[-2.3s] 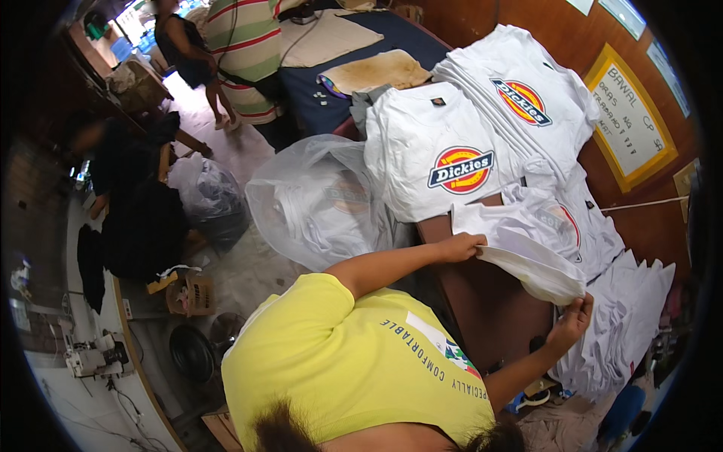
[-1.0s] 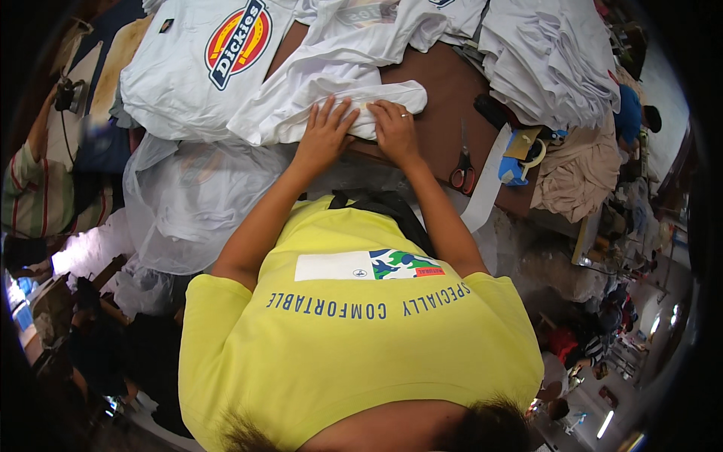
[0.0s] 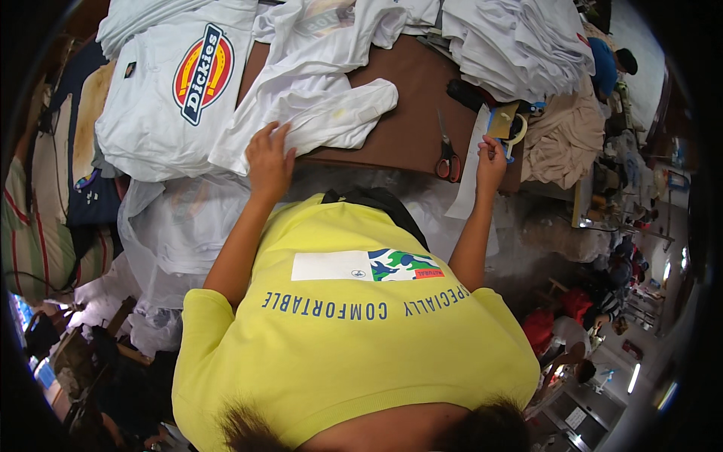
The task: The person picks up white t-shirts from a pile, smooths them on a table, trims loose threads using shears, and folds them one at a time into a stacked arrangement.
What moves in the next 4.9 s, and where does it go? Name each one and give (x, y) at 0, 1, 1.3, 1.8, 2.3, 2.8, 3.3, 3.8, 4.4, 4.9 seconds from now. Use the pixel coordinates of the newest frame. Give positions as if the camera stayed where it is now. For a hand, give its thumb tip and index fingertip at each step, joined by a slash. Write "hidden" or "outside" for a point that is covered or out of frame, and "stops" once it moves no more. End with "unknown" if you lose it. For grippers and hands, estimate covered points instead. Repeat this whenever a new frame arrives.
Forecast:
white t-shirt: (311, 85) (320, 83) (348, 79) (350, 78) (344, 48) (351, 13) (364, 25) (450, 90) (518, 173) (571, 160)
left hand: (294, 150)/(289, 125) (371, 105)/(380, 89) (277, 67)/(258, 56) (116, 58)/(124, 28) unknown
right hand: (482, 144)/(483, 137) (387, 73)/(363, 82) (426, 63)/(413, 58) (582, 118)/(577, 103) (622, 89)/(629, 71) (590, 36)/(593, 12) (605, 61)/(610, 38) (644, 235)/(646, 235) (614, 305)/(592, 207) (590, 238)/(602, 239)

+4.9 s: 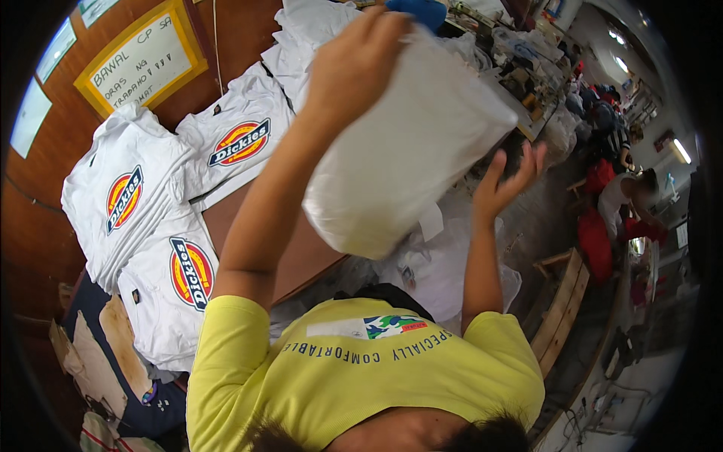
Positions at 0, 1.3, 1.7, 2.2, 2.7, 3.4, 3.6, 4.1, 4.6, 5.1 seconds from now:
white t-shirt: (395, 147) (321, 22) (318, 36) (318, 36) (318, 36) (318, 36) (318, 36) (318, 36) hidden hidden
bundle of white t-shirts: (261, 386) (261, 386) (261, 386) (241, 393) (223, 394) (292, 412) (297, 425) (261, 367) (265, 250) (284, 246)
left hand: (395, 46)/(402, 32) (286, 334)/(280, 332) (257, 411)/(253, 412) (266, 417)/(265, 423) (277, 392)/(265, 400) (354, 429)/(335, 430) outside outside (153, 253)/(129, 243) (251, 315)/(255, 309)
right hand: (491, 152)/(507, 138) (332, 32)/(331, 30) (301, 108)/(298, 101) (303, 222)/(297, 220) (273, 310)/(265, 314) (298, 340)/(283, 360) (319, 333)/(304, 345) (353, 281)/(328, 279) (270, 144)/(258, 137) (398, 289)/(388, 285)

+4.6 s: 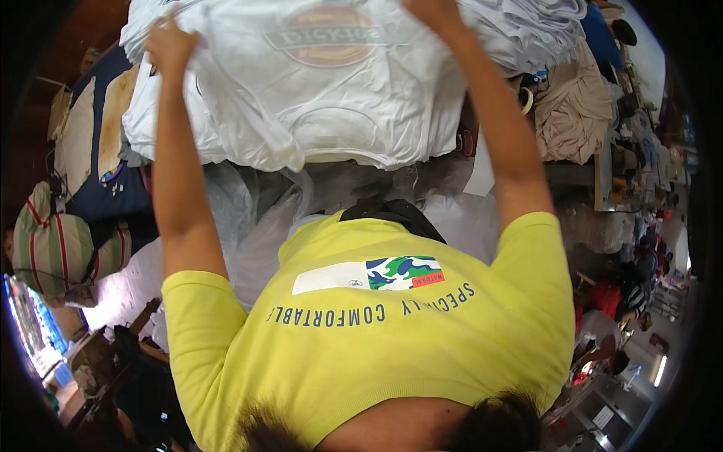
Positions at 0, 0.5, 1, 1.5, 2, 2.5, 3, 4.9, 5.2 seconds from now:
bundle of white t-shirts: (316, 79) (336, 93) (336, 93) (336, 93) (336, 93) (352, 96) (344, 92) (340, 86) (337, 88)
left hand: (197, 29)/(177, 11) (255, 136)/(262, 133) (294, 193)/(298, 185) (328, 185)/(329, 180) (393, 158)/(402, 147) (350, 67)/(360, 60) (359, 53)/(359, 42) (373, 105)/(368, 92) (366, 101)/(358, 80)
right hand: outside (407, 211)/(401, 200) (366, 127)/(361, 103) (423, 166)/(424, 165) (433, 206)/(433, 195) (410, 167)/(403, 155) (392, 156)/(390, 150) (426, 127)/(426, 118) (402, 120)/(408, 104)

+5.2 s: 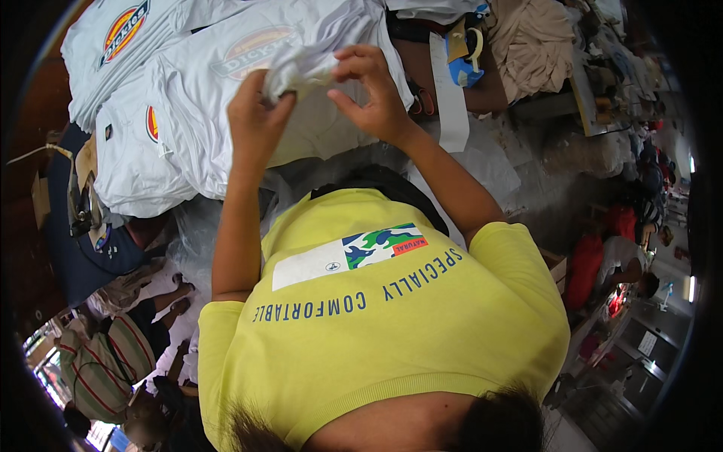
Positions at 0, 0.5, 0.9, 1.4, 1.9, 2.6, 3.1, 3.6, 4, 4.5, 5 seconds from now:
left hand: (293, 95)/(278, 77) (271, 78)/(261, 67) (296, 95)/(283, 79) (238, 62)/(225, 40) (288, 103)/(278, 79) (290, 90)/(279, 61) (332, 114)/(318, 73) (306, 88)/(286, 61) (328, 82)/(309, 51) (321, 72)/(305, 48) (324, 69)/(304, 43)
right hand: (336, 100)/(335, 82) (357, 146)/(348, 140) (337, 105)/(332, 97) (342, 169)/(341, 146) (332, 129)/(328, 121) (366, 139)/(377, 132) (348, 81)/(340, 72) (384, 121)/(395, 116) (349, 64)/(351, 54) (401, 84)/(406, 79) (373, 48)/(371, 45)

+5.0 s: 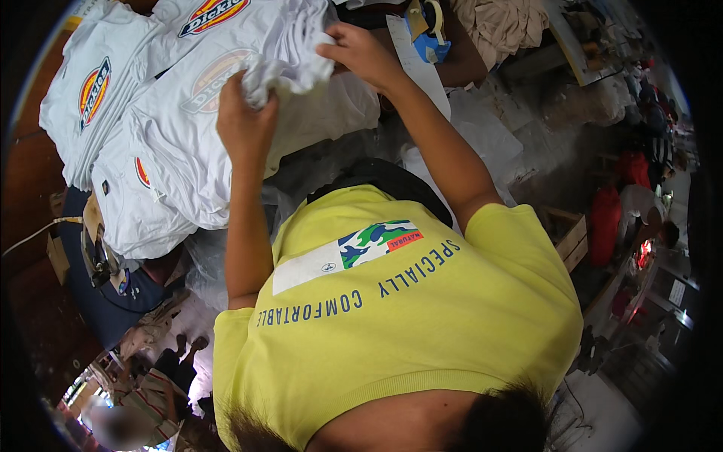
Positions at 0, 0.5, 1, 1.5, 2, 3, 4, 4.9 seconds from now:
bundle of white t-shirts: (243, 107) (251, 105) (236, 110) (242, 100) (206, 114) (193, 132) (246, 97) (261, 88)
left hand: (274, 88)/(247, 70) (240, 76)/(229, 64) (278, 85)/(267, 69) (207, 92)/(204, 86) (270, 142)/(276, 119) (75, 216)/(70, 212) (218, 132)/(211, 117) (241, 99)/(232, 80)
right hand: (318, 52)/(318, 48) (352, 111)/(359, 100) (296, 63)/(297, 55) (339, 113)/(330, 85) (263, 98)/(235, 79) outside (287, 65)/(283, 45) (305, 55)/(307, 36)

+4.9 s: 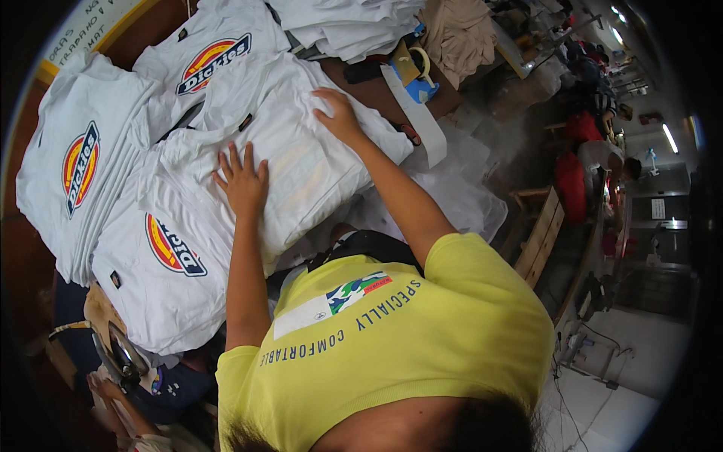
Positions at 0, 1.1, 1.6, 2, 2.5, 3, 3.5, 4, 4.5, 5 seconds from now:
ballpoint pen: hidden hidden (456, 48) (453, 98) (416, 101) (412, 95) (409, 93) (428, 88) (423, 107) (419, 96)
left hand: (262, 162)/(248, 144) (409, 126)/(394, 102) (418, 110)/(404, 95) (442, 126)/(430, 129) (408, 128)/(399, 118) (408, 127)/(399, 118) (408, 126)/(399, 118) (407, 124)/(398, 112) (405, 124)/(398, 115) (404, 122)/(393, 113)
right hand: (319, 111)/(319, 93) (427, 55)/(424, 44) (472, 41)/(462, 37) (458, 90)/(451, 98) (399, 95)/(402, 91) (391, 93)/(399, 100) (389, 92)/(398, 99) (416, 77)/(411, 90) (415, 96)/(409, 110) (420, 88)/(418, 89)

